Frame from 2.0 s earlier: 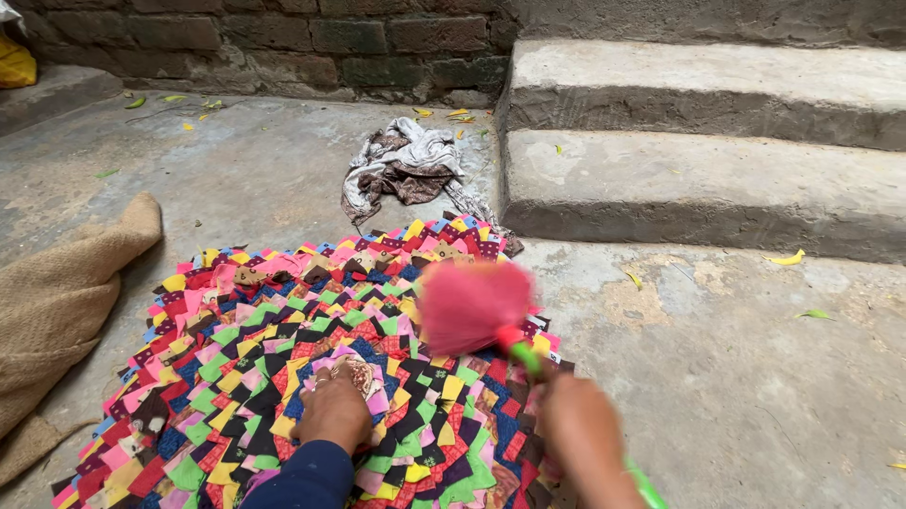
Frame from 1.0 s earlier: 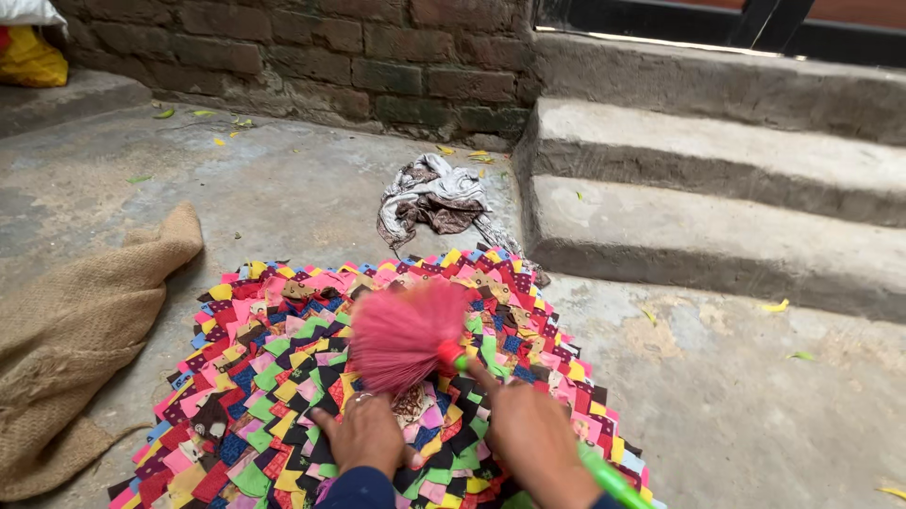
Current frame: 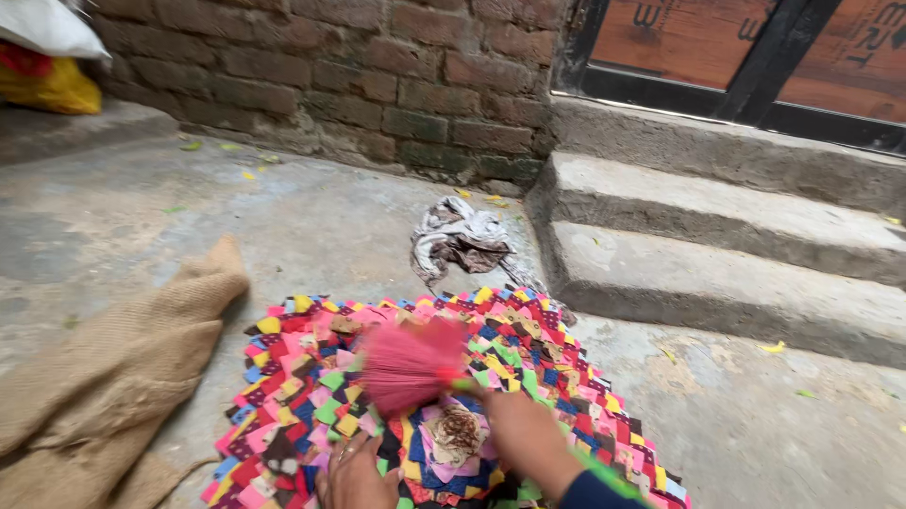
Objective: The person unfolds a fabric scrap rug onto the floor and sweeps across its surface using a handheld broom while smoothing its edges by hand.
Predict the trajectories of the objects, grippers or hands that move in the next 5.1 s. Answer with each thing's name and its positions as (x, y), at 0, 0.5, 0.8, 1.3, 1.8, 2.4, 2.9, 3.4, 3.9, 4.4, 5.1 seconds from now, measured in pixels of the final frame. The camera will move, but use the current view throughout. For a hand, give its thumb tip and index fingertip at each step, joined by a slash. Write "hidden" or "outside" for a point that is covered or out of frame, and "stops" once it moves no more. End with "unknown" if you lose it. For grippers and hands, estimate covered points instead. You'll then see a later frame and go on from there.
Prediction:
pink broom with green handle: (453, 380) (552, 342) (382, 337) (579, 318) (344, 329) (528, 345) (468, 412) (501, 423) (466, 480) (531, 471) (678, 447)
left hand: (400, 477)/(375, 437) (435, 435)/(414, 396) (434, 436)/(410, 391) (407, 409)/(382, 379) (373, 419)/(342, 401) (335, 416)/(334, 394) (250, 431)/(283, 449) (254, 441)/(279, 462) (295, 463)/(307, 458) (348, 436)/(323, 431) (414, 471)/(396, 466)
right hand: (496, 420)/(463, 386) (571, 371)/(568, 361) (439, 372)/(397, 336) (595, 335)/(601, 335) (386, 347)/(355, 329) (560, 371)/(545, 351) (523, 451)/(485, 423) (521, 472)/(511, 450) outside/(478, 478) outside/(559, 506) (726, 492)/(703, 458)

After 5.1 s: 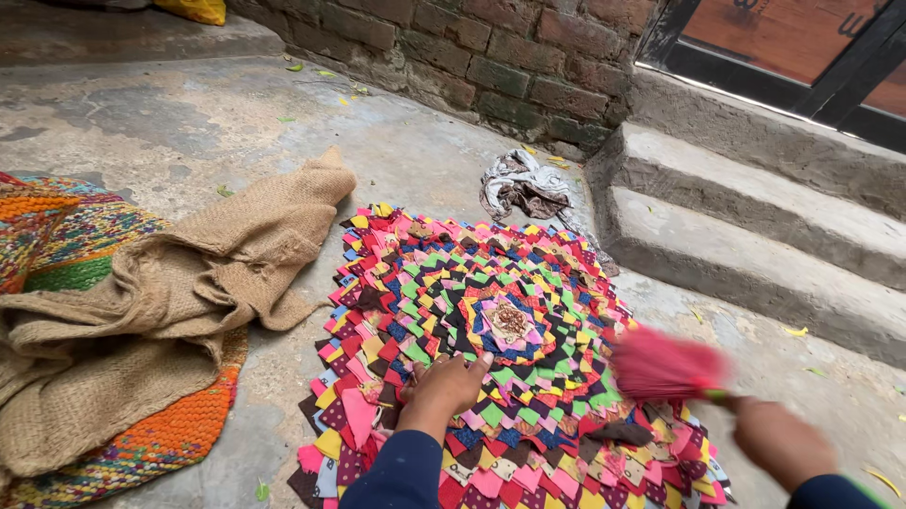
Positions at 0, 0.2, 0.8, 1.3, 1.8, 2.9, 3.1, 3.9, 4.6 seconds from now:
pink broom with green handle: (708, 389) (693, 372) (545, 341) (543, 309) (535, 287) (615, 284) (624, 268) (625, 309) (469, 330)
left hand: (484, 355)/(462, 356) (479, 341)/(450, 335) (416, 320)/(382, 317) (430, 365)/(379, 326) (386, 364)/(378, 341) (405, 361)/(386, 345) (399, 363)/(387, 350) (408, 358)/(385, 330) (395, 352)/(372, 321)
right hand: (746, 428)/(728, 402) (718, 403)/(711, 386) (583, 372)/(554, 345) (554, 334)/(543, 311) (581, 318)/(546, 293) (631, 299)/(620, 289) (638, 289)/(635, 281) (659, 335)/(635, 314) (515, 370)/(480, 329)

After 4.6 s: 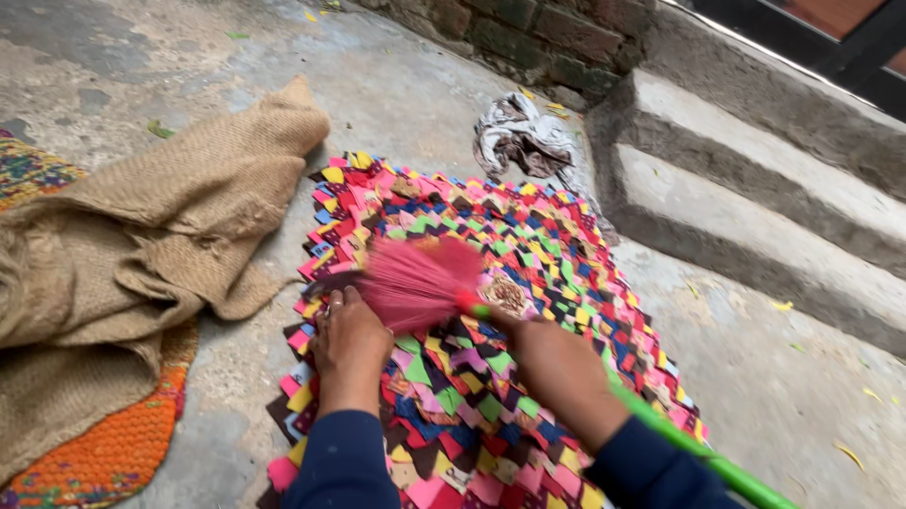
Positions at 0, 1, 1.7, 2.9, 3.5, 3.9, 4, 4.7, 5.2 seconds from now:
pink broom with green handle: (471, 305) (570, 329) (666, 397) (745, 414) (800, 433) (738, 424) (788, 414) (702, 400) (754, 376)
multicolored fabric scrap rug: (488, 318) (465, 298) (470, 271) (469, 264) (469, 264) (469, 264) (469, 264) (469, 264) (498, 265)
left hand: (378, 328)/(349, 290) (360, 352)/(350, 320) (361, 363)/(347, 324) (511, 402)/(474, 382) (553, 433)/(528, 375) (599, 413)/(592, 375) (603, 409)/(599, 366) (566, 375)/(543, 344) (620, 406)/(610, 381)
right hand: (526, 355)/(484, 305) (604, 365)/(581, 325) (714, 445)/(674, 403) (800, 488)/(785, 471) (834, 493)/(816, 461) (789, 481)/(751, 432) (810, 472)/(792, 434) (747, 450)/(710, 411) (777, 429)/(766, 390)

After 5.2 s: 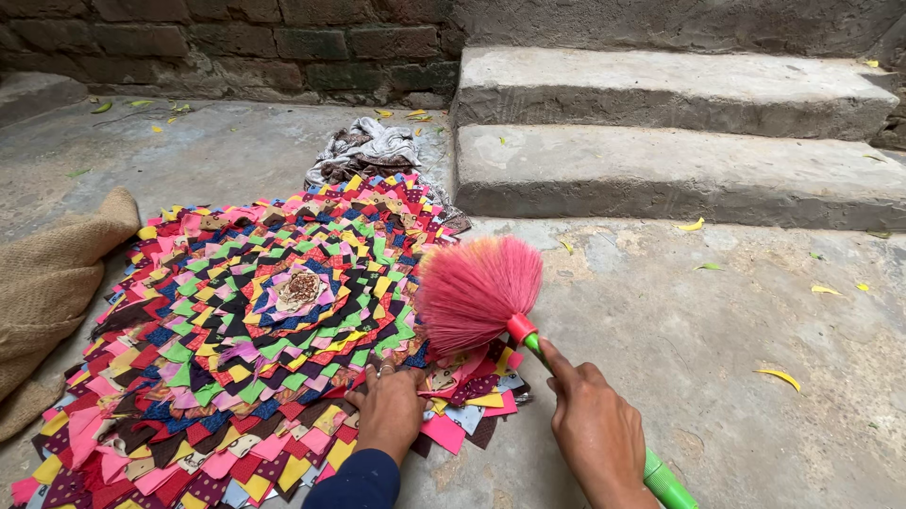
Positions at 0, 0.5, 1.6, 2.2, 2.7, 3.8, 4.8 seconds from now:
pink broom with green handle: (522, 329) (490, 348) (402, 321) (418, 322) (475, 275) (478, 272) (405, 325)
multicolored fabric scrap rug: (294, 303) (263, 327) (258, 328) (270, 316) (278, 310) (292, 316) (223, 326)
left hand: (429, 405)/(424, 380) (342, 478)/(333, 461) (308, 430)/(341, 396) (448, 371)/(397, 353) (449, 344)/(398, 317) (427, 338)/(422, 333) (244, 421)/(244, 409)
right hand: (557, 381)/(544, 339) (539, 397)/(527, 357) (456, 375)/(428, 334) (465, 345)/(446, 320) (501, 314)/(492, 283) (501, 311)/(493, 280) (458, 363)/(431, 333)

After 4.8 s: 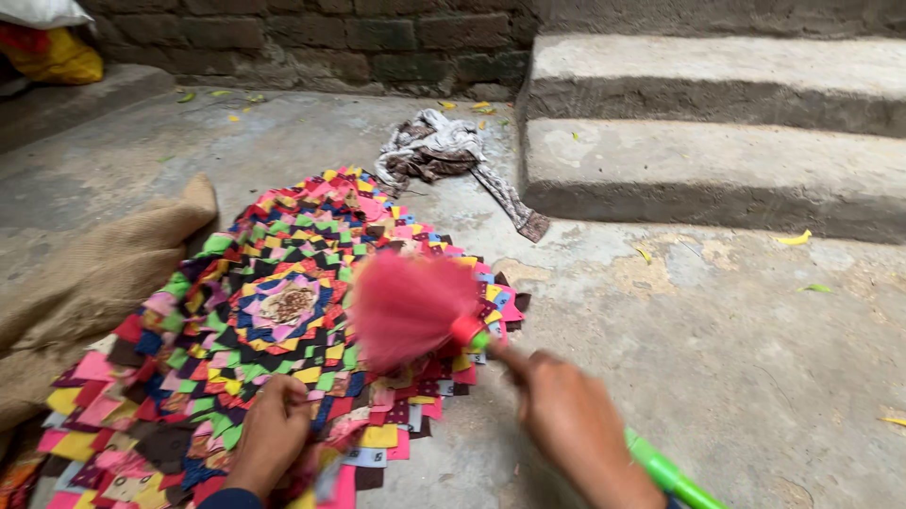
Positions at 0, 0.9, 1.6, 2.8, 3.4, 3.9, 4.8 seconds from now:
pink broom with green handle: (470, 334) (540, 299) (545, 282) (411, 390) (420, 457) (389, 392) (400, 365)
multicolored fabric scrap rug: (286, 314) (301, 303) (308, 310) (343, 335) (335, 351) (335, 351) (383, 356)
left hand: (300, 410)/(300, 397) (429, 393)/(394, 356) (458, 337)/(457, 329) (258, 440)/(262, 401) (287, 495)/(263, 429) (272, 465)/(271, 448) (301, 436)/(276, 424)
right hand: (525, 380)/(496, 344) (567, 347)/(551, 313) (570, 327)/(563, 298) (464, 426)/(440, 387) (525, 498)/(449, 461) (469, 440)/(431, 394) (461, 406)/(424, 356)

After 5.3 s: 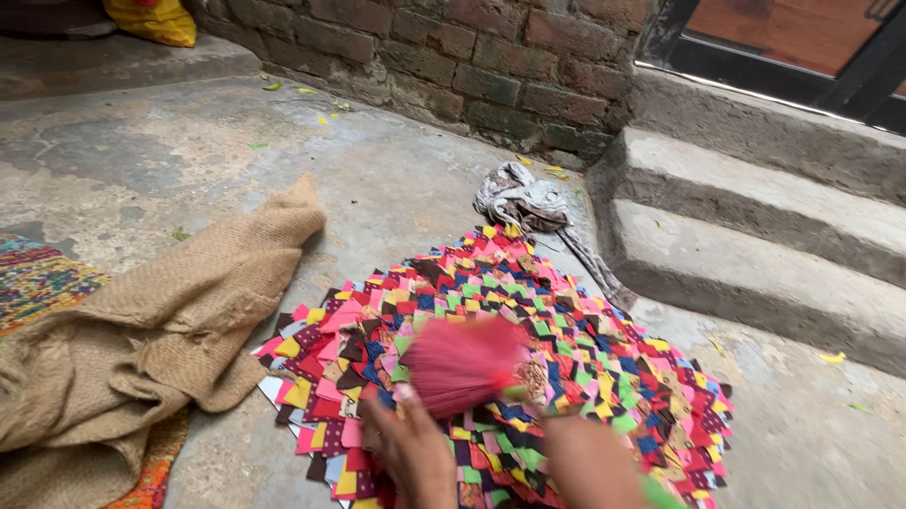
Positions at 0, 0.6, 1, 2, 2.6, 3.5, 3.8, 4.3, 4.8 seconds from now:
pink broom with green handle: (510, 386) (649, 334) (381, 336) (514, 278) (625, 356) (716, 406) (753, 405) (796, 416) (794, 438)
left hand: (408, 386)/(369, 388) (439, 422)/(392, 387) (440, 410)/(394, 374) (458, 366)/(414, 331) (529, 391)/(494, 357) (560, 435)/(517, 366) (532, 431)/(508, 376) (702, 491)/(635, 416) (692, 475)/(653, 424)
right hand: (553, 440)/(545, 420) (666, 358)/(663, 353) (411, 386)/(419, 343) (554, 305)/(521, 277) (676, 401)/(644, 363) (761, 468)/(740, 418) (777, 457)/(765, 424) (808, 465)/(809, 435) (807, 500)/(810, 456)

